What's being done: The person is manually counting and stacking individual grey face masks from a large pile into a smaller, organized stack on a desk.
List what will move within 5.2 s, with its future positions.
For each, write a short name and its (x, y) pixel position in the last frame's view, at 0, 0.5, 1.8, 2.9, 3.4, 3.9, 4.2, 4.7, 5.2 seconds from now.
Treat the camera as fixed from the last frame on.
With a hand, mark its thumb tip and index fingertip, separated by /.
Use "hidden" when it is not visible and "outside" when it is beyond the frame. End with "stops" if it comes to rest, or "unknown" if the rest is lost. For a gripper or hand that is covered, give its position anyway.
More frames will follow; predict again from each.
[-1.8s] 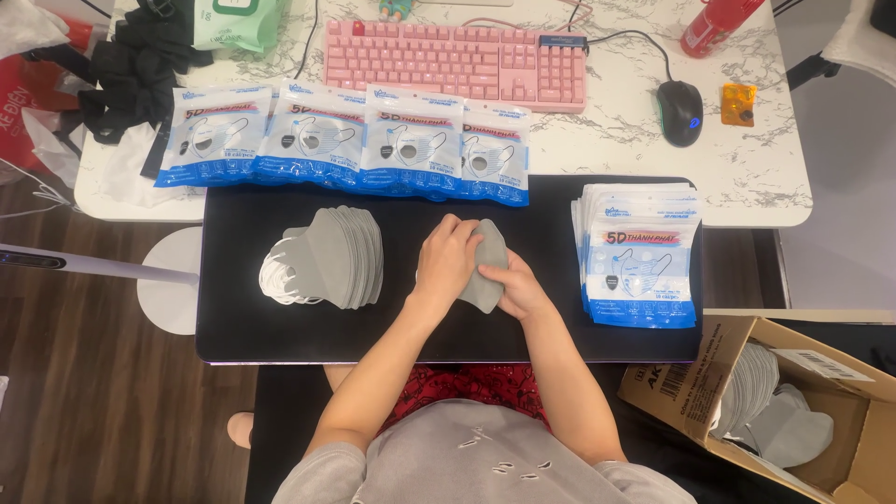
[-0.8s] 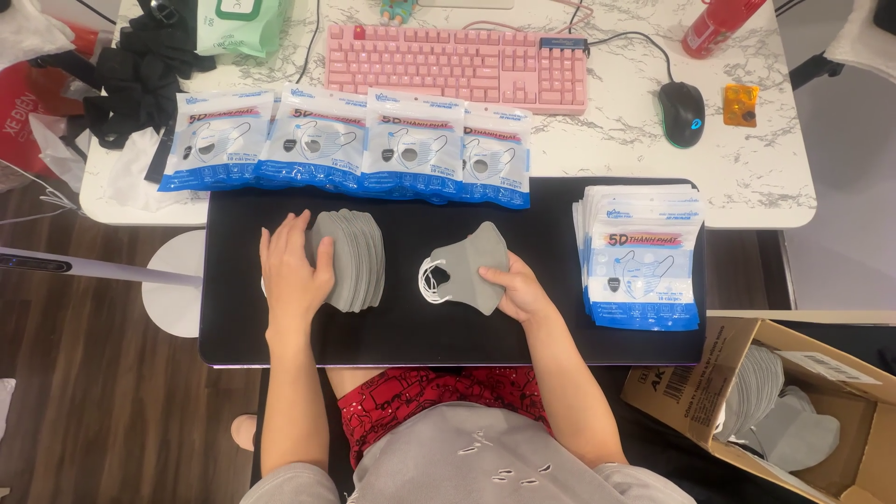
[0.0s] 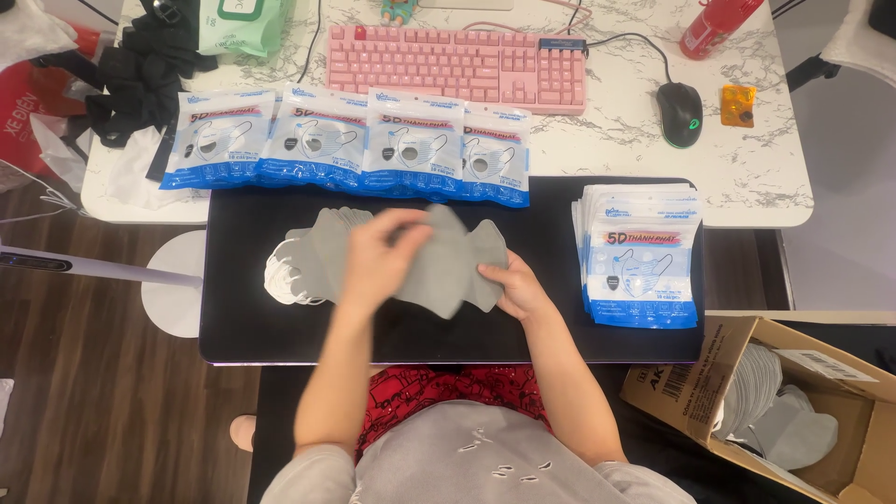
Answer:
grey face mask: (431, 262) (481, 266) hidden hidden hidden hidden hidden hidden hidden
grey face mask: (314, 258) (314, 258) (314, 258) (470, 262) (482, 265) hidden hidden hidden hidden
left hand: (425, 226)/(422, 218) (477, 237)/(474, 227) (321, 230)/(317, 215) (464, 236)/(461, 226) (476, 237)/(471, 230) (458, 238)/(447, 222) (345, 216)/(341, 207) (320, 226)/(321, 217) (315, 221)/(309, 218)
right hand: (477, 268)/(473, 246) (488, 258)/(480, 246) (475, 267)/(474, 247) (476, 266)/(476, 248) (496, 247)/(477, 238) (478, 267)/(474, 243) (478, 267)/(474, 242) (479, 266)/(475, 243) (488, 264)/(486, 238)

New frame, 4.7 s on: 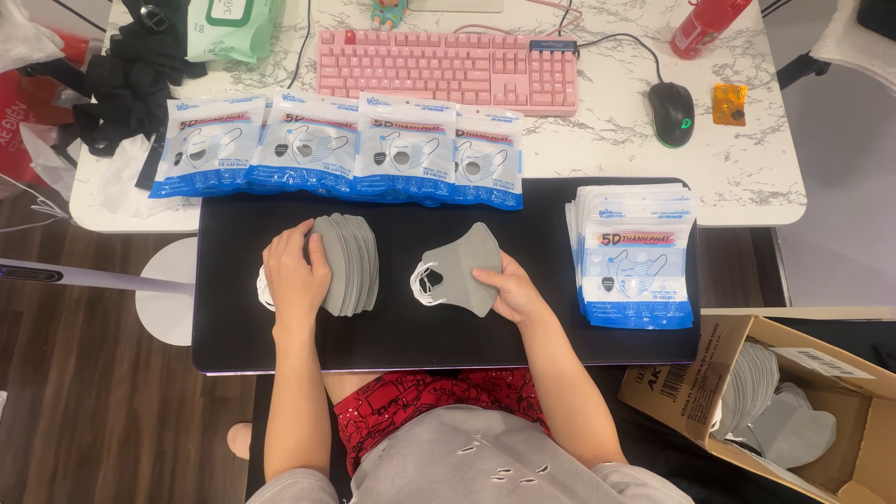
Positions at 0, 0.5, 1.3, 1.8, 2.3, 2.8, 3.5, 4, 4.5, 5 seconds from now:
small stack of grey face masks: (463, 269) (475, 266) (483, 271) (483, 265) (481, 265) (474, 265) (472, 264) (478, 265) (488, 267) (486, 267)
grey face mask: (319, 262) (319, 262) (478, 271) (483, 266) hidden hidden hidden hidden hidden hidden
grey face mask: hidden hidden (319, 265) (319, 265) (319, 265) (322, 263) (326, 261) (402, 249) (487, 267) (486, 266)
left hand: (313, 233)/(314, 224) (308, 228)/(302, 226) (477, 235)/(472, 226) (485, 234)/(478, 225) (484, 236)/(471, 224) (329, 223)/(325, 208) (305, 229)/(301, 231) (371, 221)/(373, 207) (478, 238)/(477, 231) (479, 235)/(480, 228)
right hand: (474, 271)/(470, 247) (483, 269)/(481, 242) (482, 269)/(477, 245) (502, 246)/(483, 235) (485, 267)/(481, 238) (485, 267)/(481, 238) (483, 267)/(480, 239) (484, 267)/(481, 240) (491, 259)/(484, 236) (489, 259)/(480, 238)

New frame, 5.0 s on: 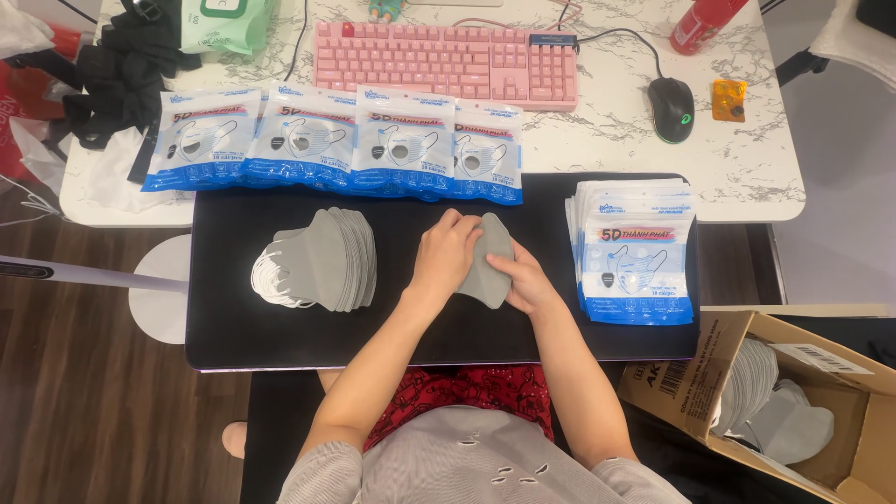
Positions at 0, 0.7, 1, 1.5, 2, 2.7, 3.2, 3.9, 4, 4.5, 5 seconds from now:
small stack of grey face masks: (484, 262) (488, 266) (487, 270) (476, 265) (476, 264) (476, 260) (486, 265) (490, 261) (491, 260) (474, 259) (461, 283)
grey face mask: (309, 260) (309, 260) (309, 260) (309, 260) (309, 260) (316, 242) (482, 264) (490, 261) hidden hidden hidden
blue and white mask pouch: (636, 256) (636, 256) (636, 256) (636, 256) (636, 256) (636, 256) (636, 256) (636, 256) (636, 256) (639, 258) (561, 245)
left hand: (478, 229)/(479, 223) (486, 232)/(486, 225) (485, 234)/(485, 226) (404, 211)/(402, 201) (319, 227)/(311, 214) (298, 217)/(294, 215) (484, 236)/(481, 225) (486, 231)/(480, 222) (485, 232)/(479, 222) (599, 252)/(578, 259) (526, 218)/(533, 195)
right hand: (488, 254)/(479, 233) (487, 260)/(482, 243) (487, 263)/(482, 248) (481, 260)/(477, 241) (483, 261)/(478, 243) (482, 258)/(479, 237) (485, 258)/(481, 237) (508, 245)/(484, 230) (490, 254)/(479, 235) (490, 261)/(490, 247) (497, 268)/(496, 258)

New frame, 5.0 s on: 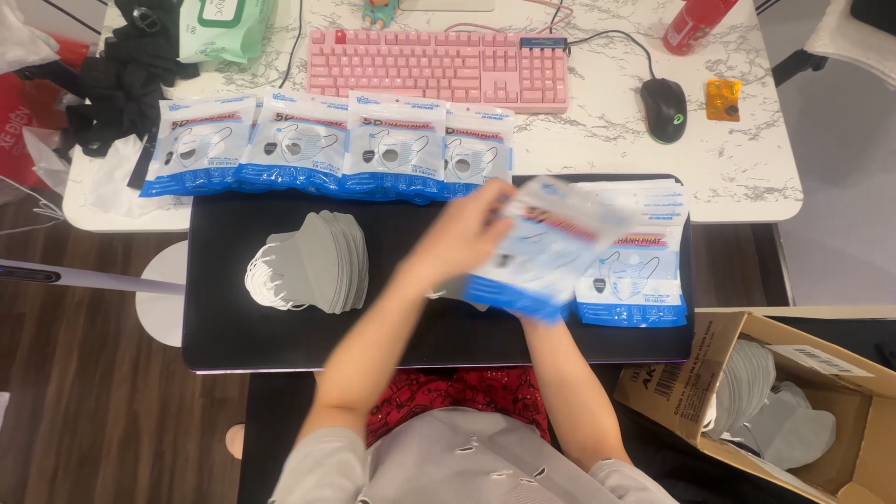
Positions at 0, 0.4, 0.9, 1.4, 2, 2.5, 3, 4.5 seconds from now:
small stack of grey face masks: (454, 287) (487, 277) (481, 278) (476, 281) (471, 283) (486, 310) hidden hidden
blue and white mask pouch: (546, 249) (436, 263) (426, 248) (414, 261) (411, 257) (424, 266) (430, 267) (446, 288)
left hand: (511, 223)/(518, 199) (471, 224)/(456, 220) (460, 287)/(453, 243) (447, 280)/(451, 282) (462, 285)/(468, 256) (462, 298)/(490, 259) (466, 303)/(483, 263) (402, 280)/(397, 271)
right hand: (489, 272)/(488, 262) (461, 263)/(465, 260) (457, 279)/(465, 278) (461, 279)/(468, 282) (460, 290)/(468, 287) (462, 295)/(473, 292) (451, 299)/(443, 285) (493, 288)/(502, 276)

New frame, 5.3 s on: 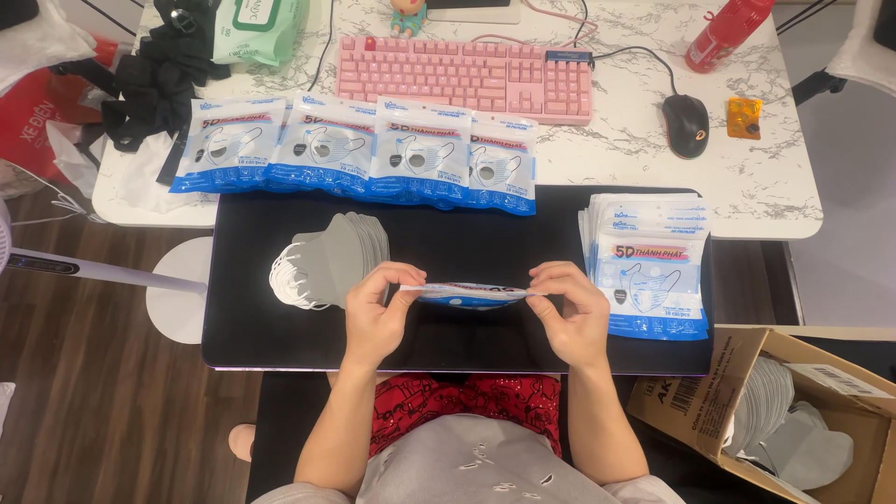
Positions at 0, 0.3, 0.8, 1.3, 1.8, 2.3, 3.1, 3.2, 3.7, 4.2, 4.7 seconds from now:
blue and white mask pouch: (469, 294) (471, 302) (474, 308) (472, 309) (472, 310) (471, 312) (561, 283) (542, 208) (519, 165) stops
left hand: (421, 283)/(419, 290) (426, 287)/(425, 296) (437, 293)/(434, 302) (443, 293)/(443, 302) (453, 293)/(453, 302) (467, 297)/(465, 305) (507, 295)/(509, 260) (513, 244)/(489, 213) (542, 192)/(485, 154) (348, 218)/(347, 199) (337, 243)/(321, 226)
right hand: (526, 291)/(528, 292) (518, 301)/(520, 300) (507, 301)/(514, 294) (502, 301)/(507, 301) (491, 300)/(495, 303) (481, 299)/(483, 301) (619, 257)/(636, 240) (632, 233)/(674, 209) (559, 271)/(574, 254) (512, 282)/(513, 267) (495, 277)/(483, 258)

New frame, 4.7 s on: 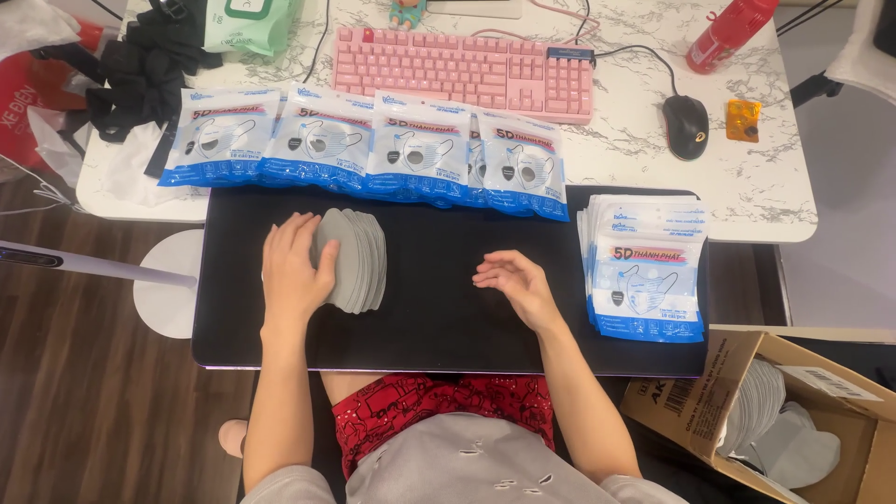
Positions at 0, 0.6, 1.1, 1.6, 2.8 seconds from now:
grey face mask: (325, 259) (464, 282) (489, 274) stops
left hand: (337, 240)/(320, 221) (453, 252)/(457, 239) (485, 250)/(482, 239) (669, 398)/(759, 415) (343, 233)/(337, 203)
right hand: (497, 277)/(485, 257) (526, 251)/(471, 255) (491, 268)/(477, 252) (485, 266)/(469, 239) (492, 263)/(469, 236)

